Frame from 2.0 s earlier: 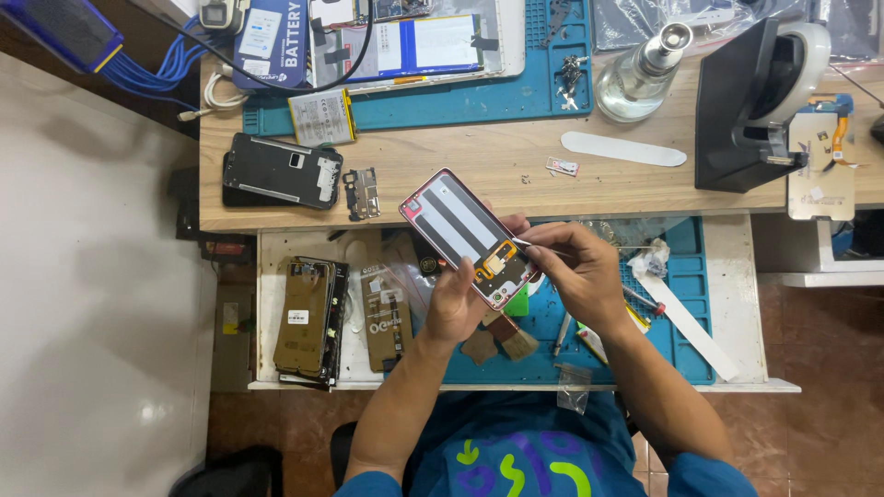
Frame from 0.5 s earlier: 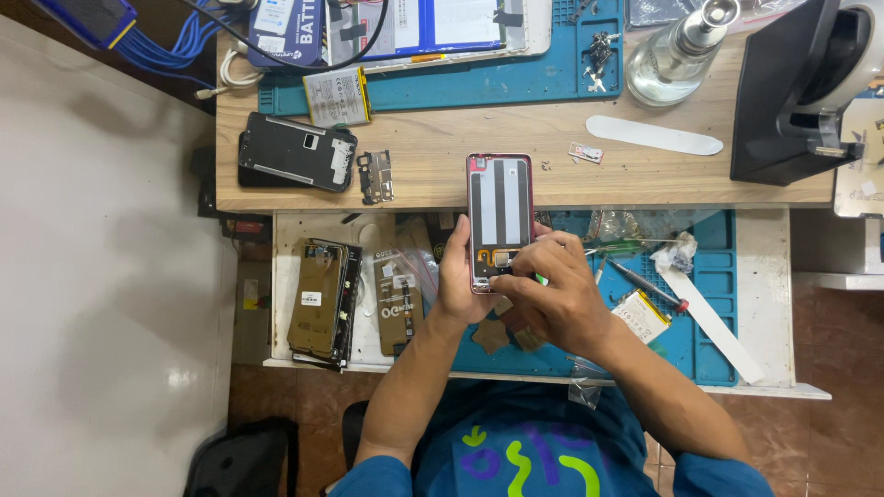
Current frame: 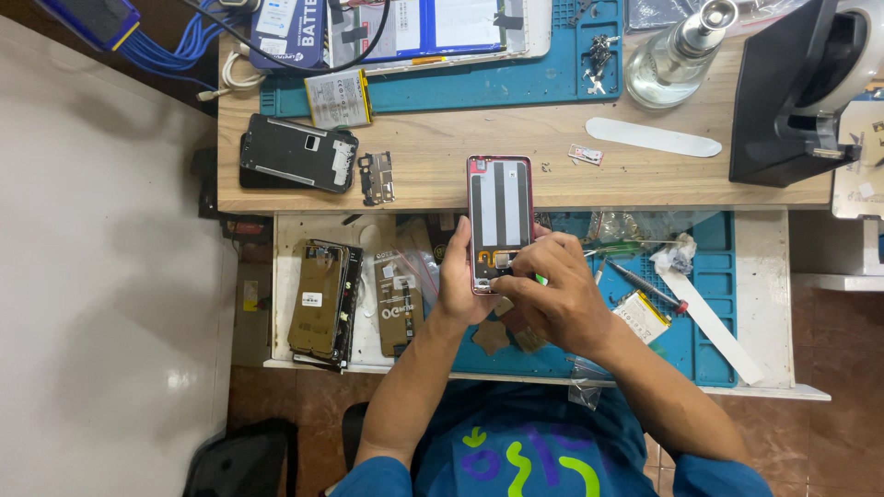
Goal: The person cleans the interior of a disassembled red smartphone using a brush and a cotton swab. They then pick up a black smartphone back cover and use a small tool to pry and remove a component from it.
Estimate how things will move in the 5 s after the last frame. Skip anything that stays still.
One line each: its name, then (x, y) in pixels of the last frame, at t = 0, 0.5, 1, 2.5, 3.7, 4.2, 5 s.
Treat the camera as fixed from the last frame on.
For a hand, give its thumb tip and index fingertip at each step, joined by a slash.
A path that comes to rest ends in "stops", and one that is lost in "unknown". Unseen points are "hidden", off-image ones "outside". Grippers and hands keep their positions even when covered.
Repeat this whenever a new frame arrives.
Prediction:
red smartphone body: (500, 224) (501, 225) (499, 224) (497, 221) (477, 216) stops
cotton swab: hidden hidden hidden (504, 285) (517, 276) stops
left hand: (463, 217)/(517, 214) (464, 220)/(520, 213) (462, 220)/(522, 211) (457, 228)/(523, 214) (441, 226)/(507, 217) stops
right hand: (505, 288)/(496, 297) (504, 284)/(497, 291) (502, 290)/(497, 295) (511, 290)/(509, 299) (531, 275)/(530, 286) stops

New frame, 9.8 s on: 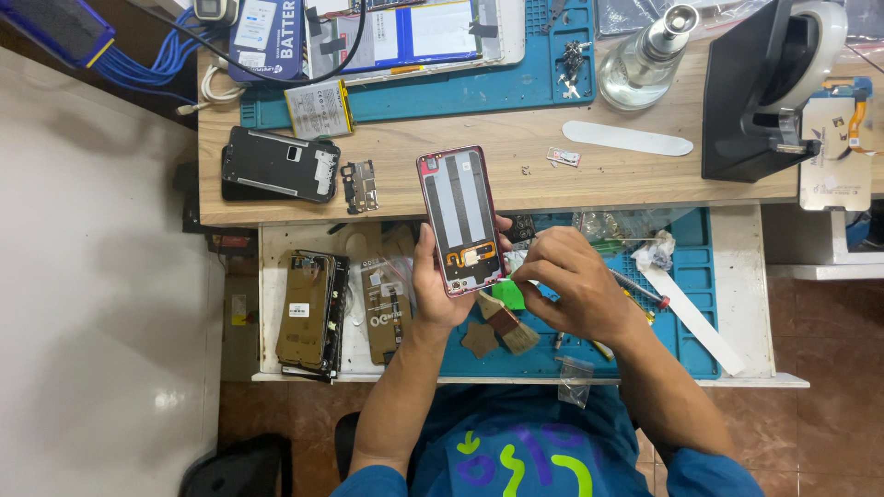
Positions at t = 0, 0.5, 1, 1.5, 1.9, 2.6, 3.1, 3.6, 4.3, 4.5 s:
red smartphone body: (460, 221) (462, 222) (462, 221) (420, 216) (410, 219) (391, 222) (426, 219) (480, 231) (498, 242) (501, 255)
wooden brush with orange tip: (499, 318) (499, 318) (499, 318) (499, 318) (468, 289) (547, 281) (553, 273) (552, 287) (531, 314) (574, 237)
left hand: (427, 232)/(481, 215) (428, 231)/(482, 215) (428, 231)/(485, 216) (390, 236)/(440, 205) (380, 241)/(428, 207) (362, 253)/(405, 205) (401, 251)/(446, 212) (446, 239)/(504, 228) (459, 235)/(516, 243) (465, 236)/(533, 260)
right hand: (518, 283)/(516, 288) (515, 282)/(511, 287) (512, 284)/(510, 286) (544, 263)/(532, 261) (480, 308)/(482, 296) (542, 292)/(543, 276) (545, 285)/(554, 275) (545, 302)/(542, 298) (524, 325)/(523, 321) (562, 249)/(569, 233)

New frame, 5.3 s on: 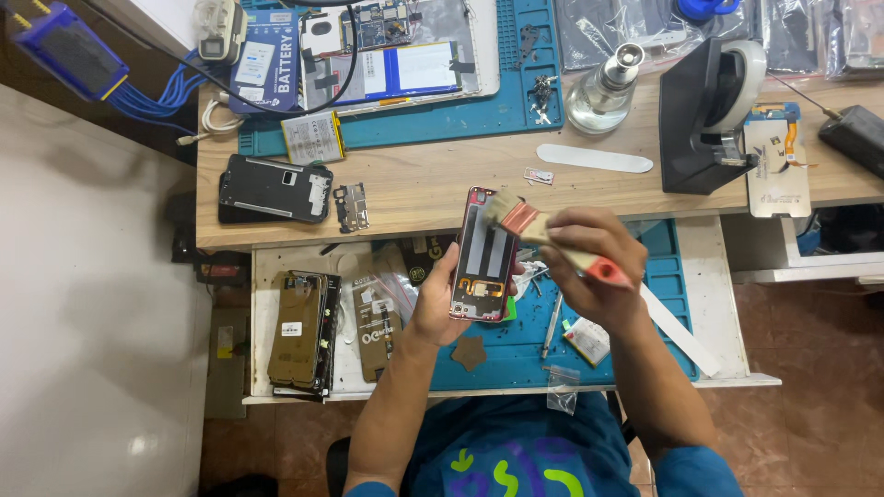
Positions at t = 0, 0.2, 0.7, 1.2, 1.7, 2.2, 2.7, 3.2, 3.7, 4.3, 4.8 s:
red smartphone body: (485, 255) (477, 247) (460, 239) (438, 231) (433, 232) (413, 232) (469, 237) (491, 259) (451, 182) (425, 179) (433, 184)
wooden brush with orange tip: (552, 237) (576, 238) (548, 272) (545, 288) (540, 295) (516, 298) (511, 313) stops
left hand: (459, 247)/(509, 257) (447, 243)/(498, 246) (433, 244)/(476, 232) (412, 243)/(456, 224) (408, 247)/(451, 224) (382, 254)/(428, 220) (450, 267)/(474, 236) (490, 296)/(481, 249) (368, 265)/(371, 236) (364, 266)/(367, 237) (366, 282)/(352, 263)
right hand: (542, 256)/(552, 247) (567, 246)/(570, 241) (539, 281)/(538, 283) (533, 300)/(537, 300) (531, 301)/(536, 300) (498, 305)/(521, 304) (515, 265)/(532, 212) (537, 258)/(516, 253) (488, 184)/(487, 161) (459, 216)/(455, 212) (378, 222)/(366, 207)

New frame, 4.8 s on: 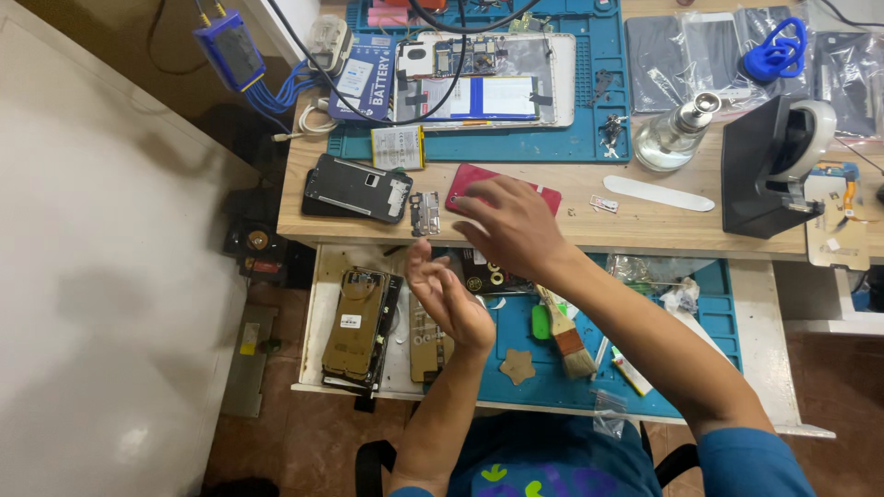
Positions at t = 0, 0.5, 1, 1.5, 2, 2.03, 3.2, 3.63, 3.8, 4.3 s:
black phone back cover frame: (358, 188) (348, 188) (373, 184) (497, 331) (549, 305) (550, 302) (542, 269) (530, 266) (516, 259) (491, 252)
phone display panel with orange flex cable: (836, 215) (836, 215) (836, 215) (836, 215) (836, 215) (836, 215) outside (651, 295) (603, 280) (575, 260)
left hand: (447, 281)/(434, 262) (430, 326)/(429, 281) (434, 294)/(440, 276) (492, 282)/(536, 306) (538, 286)/(594, 282) (539, 285)/(594, 280) (522, 255)/(573, 239) (546, 298)/(555, 230) (559, 315)/(537, 219) (539, 288)/(510, 217)
right hand: (461, 227)/(454, 213) (368, 232)/(354, 177) (417, 221)/(378, 141) (570, 331)/(520, 287) (791, 266)/(817, 255) (801, 264)/(845, 250) outside (701, 360)/(750, 271) (657, 331)/(676, 239) (629, 326)/(662, 213)

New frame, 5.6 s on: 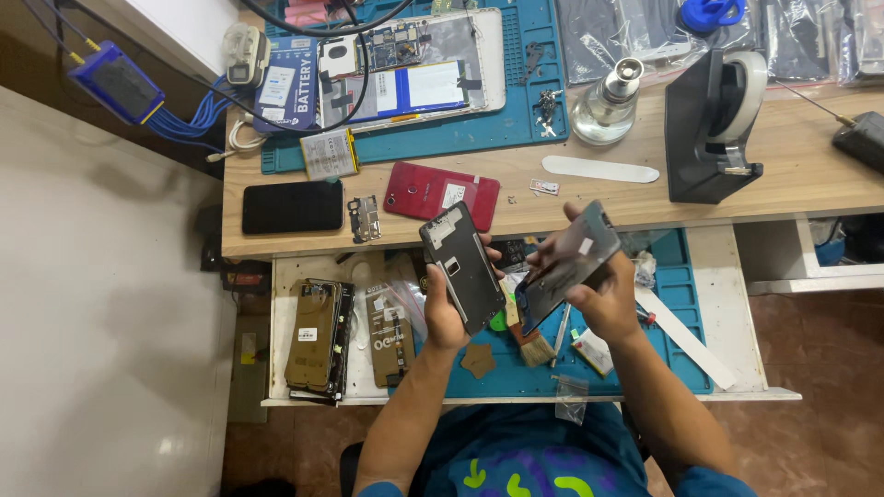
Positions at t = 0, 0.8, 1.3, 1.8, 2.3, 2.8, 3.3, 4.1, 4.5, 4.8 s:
black phone back cover frame: (464, 266) (489, 269) (500, 268) (497, 269) (488, 263) (490, 259) (484, 260) (473, 262) (491, 301) (481, 297)
phone display panel with orange flex cable: (568, 265) (532, 285) (517, 261) (510, 266) (513, 270) (518, 272) (513, 270) (553, 253) (574, 293) (558, 284)
left hand: (425, 269)/(481, 242) (480, 289)/(469, 229) (511, 297)/(479, 229) (501, 290)/(476, 230) (483, 285)/(474, 239) (495, 291)/(476, 233) (470, 278)/(473, 247) (437, 255)/(466, 235) (475, 277)/(505, 265) (479, 276)/(497, 248)
right hand: (567, 307)/(570, 219) (525, 333)/(525, 236) (513, 297)/(523, 234) (516, 294)/(514, 243) (516, 298)/(513, 250) (510, 307)/(510, 258) (520, 295)/(514, 255) (567, 261)/(541, 238) (598, 320)/(548, 270) (575, 309)/(532, 267)

